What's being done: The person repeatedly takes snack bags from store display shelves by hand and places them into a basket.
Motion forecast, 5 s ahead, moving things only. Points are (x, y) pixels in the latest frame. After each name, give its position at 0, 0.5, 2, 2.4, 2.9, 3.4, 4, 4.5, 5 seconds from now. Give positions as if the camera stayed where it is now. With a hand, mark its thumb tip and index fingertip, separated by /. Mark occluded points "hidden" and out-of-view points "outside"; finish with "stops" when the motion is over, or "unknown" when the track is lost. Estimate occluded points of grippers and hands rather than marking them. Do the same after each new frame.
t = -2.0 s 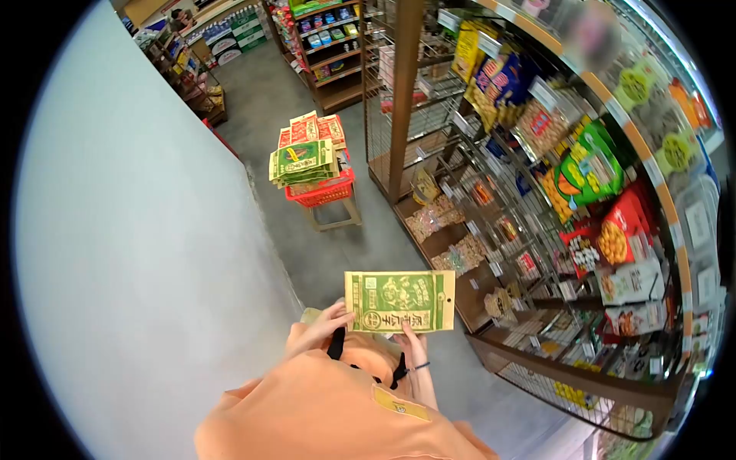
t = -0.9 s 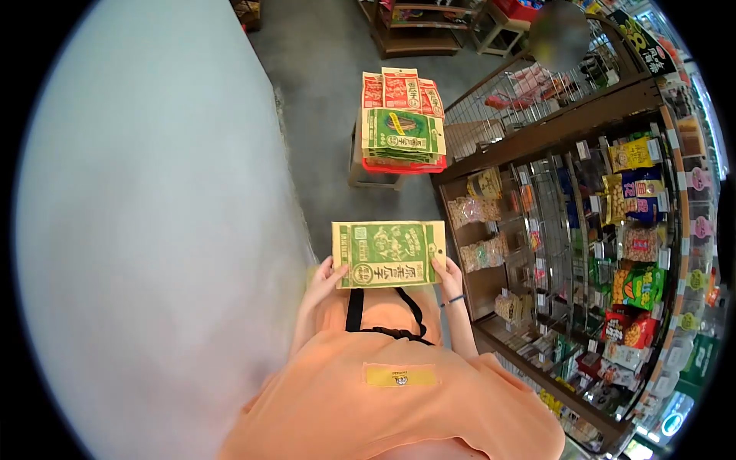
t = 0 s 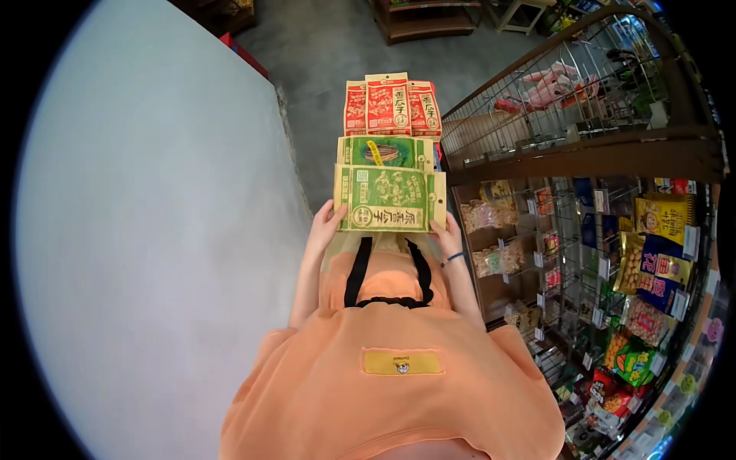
light green sunflower seed bags: (390, 199) (392, 163) stops
left hand: (344, 207)/(346, 204) (350, 173)/(350, 168) (344, 178)/(340, 171) (341, 177)/(336, 170) (370, 201)/(365, 177) (407, 245)/(423, 231) (338, 240)/(349, 227) (353, 251)/(366, 238) (382, 315)/(395, 304)
right hand: (432, 221)/(436, 208) (432, 185)/(437, 173) (427, 183)/(434, 177) (431, 188)/(437, 185) (440, 271)/(442, 270) (405, 298)/(405, 297) (368, 323)/(368, 326) (388, 323)/(390, 322) (381, 345)/(379, 344)

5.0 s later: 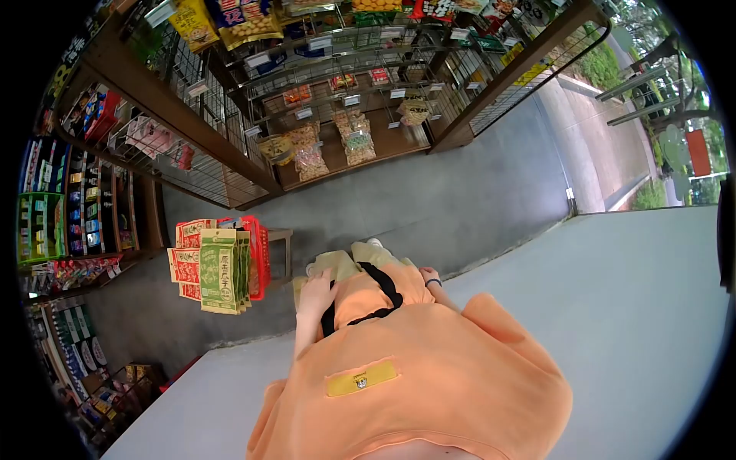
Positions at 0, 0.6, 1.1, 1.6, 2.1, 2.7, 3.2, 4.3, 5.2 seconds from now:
light green sunflower seed bags: (221, 270) (221, 270) (221, 270) (221, 270) (221, 270) (222, 264) (223, 266) (255, 248) (453, 220)
left hand: (337, 284)/(329, 270) (374, 271)/(363, 259) (377, 269)/(365, 258) (323, 285)/(311, 276) (216, 305)/(210, 302) (199, 274)/(196, 274) (202, 275)/(195, 272) (230, 266)/(230, 258) (434, 207)/(427, 203)
right hand: (418, 268)/(419, 268) (444, 260)/(443, 260) (445, 267)/(445, 268) (413, 224)/(413, 224) (295, 242)/(293, 242) (235, 261)/(244, 271) (230, 269)/(242, 273) (265, 244)/(270, 233) (470, 205)/(463, 205)

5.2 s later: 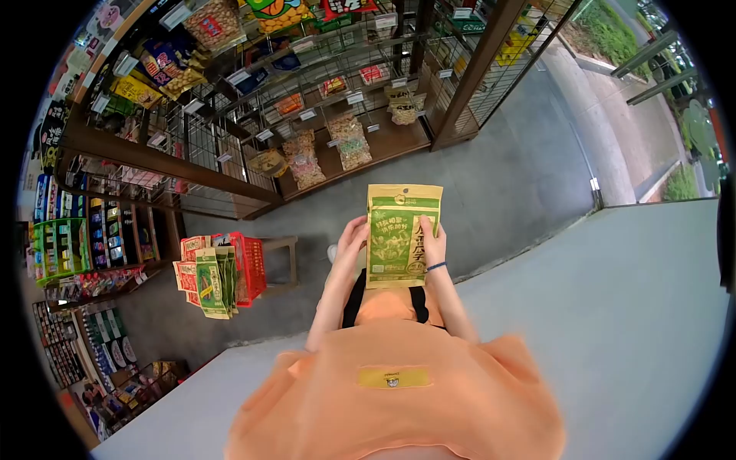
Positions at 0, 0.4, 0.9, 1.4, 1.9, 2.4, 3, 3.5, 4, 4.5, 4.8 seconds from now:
light green sunflower seed bags: (401, 235) (398, 227) (381, 187) (371, 161) (367, 136) (360, 134) (357, 122) (359, 115) stops
left hand: (365, 225)/(367, 219) (379, 204)/(377, 200) (360, 157)/(362, 159) (353, 139)/(355, 144) (358, 123)/(359, 124) (353, 125)/(352, 122) (351, 109)/(346, 102) (347, 99)/(346, 96) (347, 97)/(346, 93) stops
right hand: (421, 217)/(419, 216) (420, 209)/(418, 207) (401, 170)/(403, 173) (380, 143)/(386, 152) (374, 121)/(374, 122) (366, 120)/(365, 117) (363, 106)/(363, 104) (365, 98)/(364, 95) stops

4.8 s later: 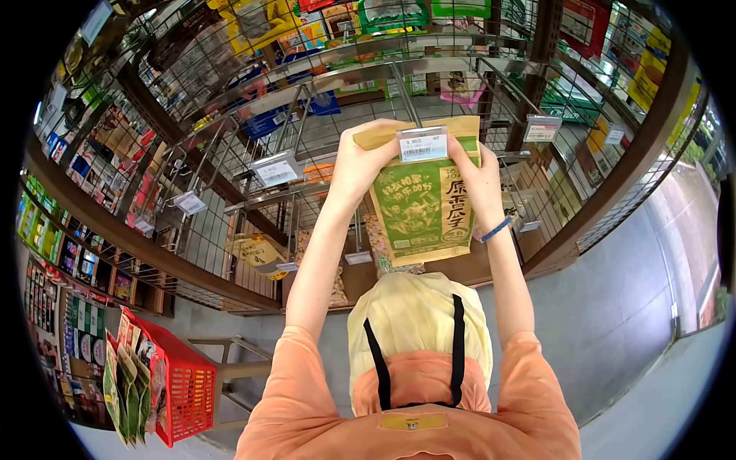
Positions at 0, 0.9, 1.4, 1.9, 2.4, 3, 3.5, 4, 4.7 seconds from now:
light green sunflower seed bags: (422, 195) (409, 169) (400, 139) (405, 134) stops
left hand: (404, 138)/(409, 131) (395, 108)/(395, 108) (388, 87)/(387, 88) (388, 88)/(388, 89) (385, 95)/(385, 99) (387, 206)/(379, 191) (380, 359)/(380, 372) (308, 456)/outside unknown
right hand: (449, 140)/(446, 145) (430, 113)/(425, 124) (419, 93)/(417, 105) (423, 92)/(422, 99) (426, 104)/(424, 114) (437, 175)/(452, 161) (431, 322)/(430, 321) (349, 417)/(357, 417) (455, 455)/outside

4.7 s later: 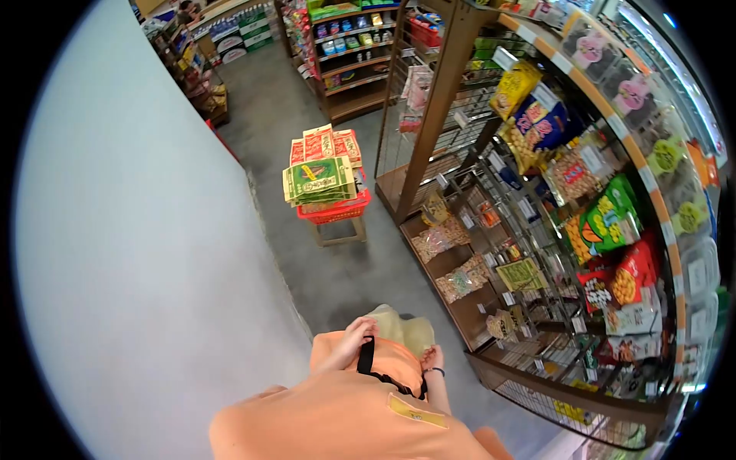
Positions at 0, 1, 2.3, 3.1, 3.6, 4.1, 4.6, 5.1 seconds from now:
dark green sunflower seed bags with seed picture: (316, 178) (316, 178) (316, 178) (322, 178) (318, 176) (353, 202) (402, 329) (421, 352)
left hand: (368, 324)/(374, 323) (324, 289)/(329, 288) (304, 186)/(302, 182) (326, 162)/(324, 161) (324, 153)/(322, 158) (352, 169)/(349, 175) (405, 299)/(398, 299) (432, 328)/(426, 324)
right hand: (433, 343)/(432, 350) (399, 314)/(397, 316) (346, 194)/(349, 198) (326, 183)/(330, 190) (342, 185)/(338, 193) (354, 210)/(363, 212) (412, 344)/(404, 343) (429, 369)/(419, 364)

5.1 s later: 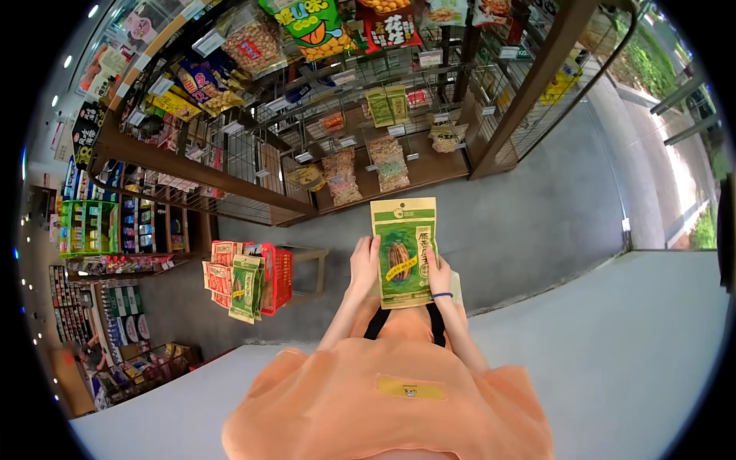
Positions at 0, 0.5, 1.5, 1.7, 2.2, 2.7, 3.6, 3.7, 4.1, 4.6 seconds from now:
dark green sunflower seed bags with seed picture: (406, 253) (401, 225) (407, 182) (402, 164) (398, 150) (400, 144) (397, 132) (397, 128) (392, 119) (392, 116)
left hand: (378, 236)/(376, 239) (369, 192)/(376, 192) (398, 173)/(399, 175) (394, 157)/(395, 158) (389, 136)/(388, 134) (389, 128)/(388, 127) (385, 114)/(383, 109) (385, 110)/(382, 106) (379, 103)/(376, 100) (375, 104)/(371, 102)
right hand: (431, 248)/(429, 254) (425, 227)/(428, 231) (417, 175)/(420, 176) (410, 158)/(411, 157) (403, 135)/(402, 131) (403, 127)/(401, 123) (397, 114)/(396, 109) (395, 109)/(394, 104) (391, 98)/(395, 92) (398, 95)/(403, 89)

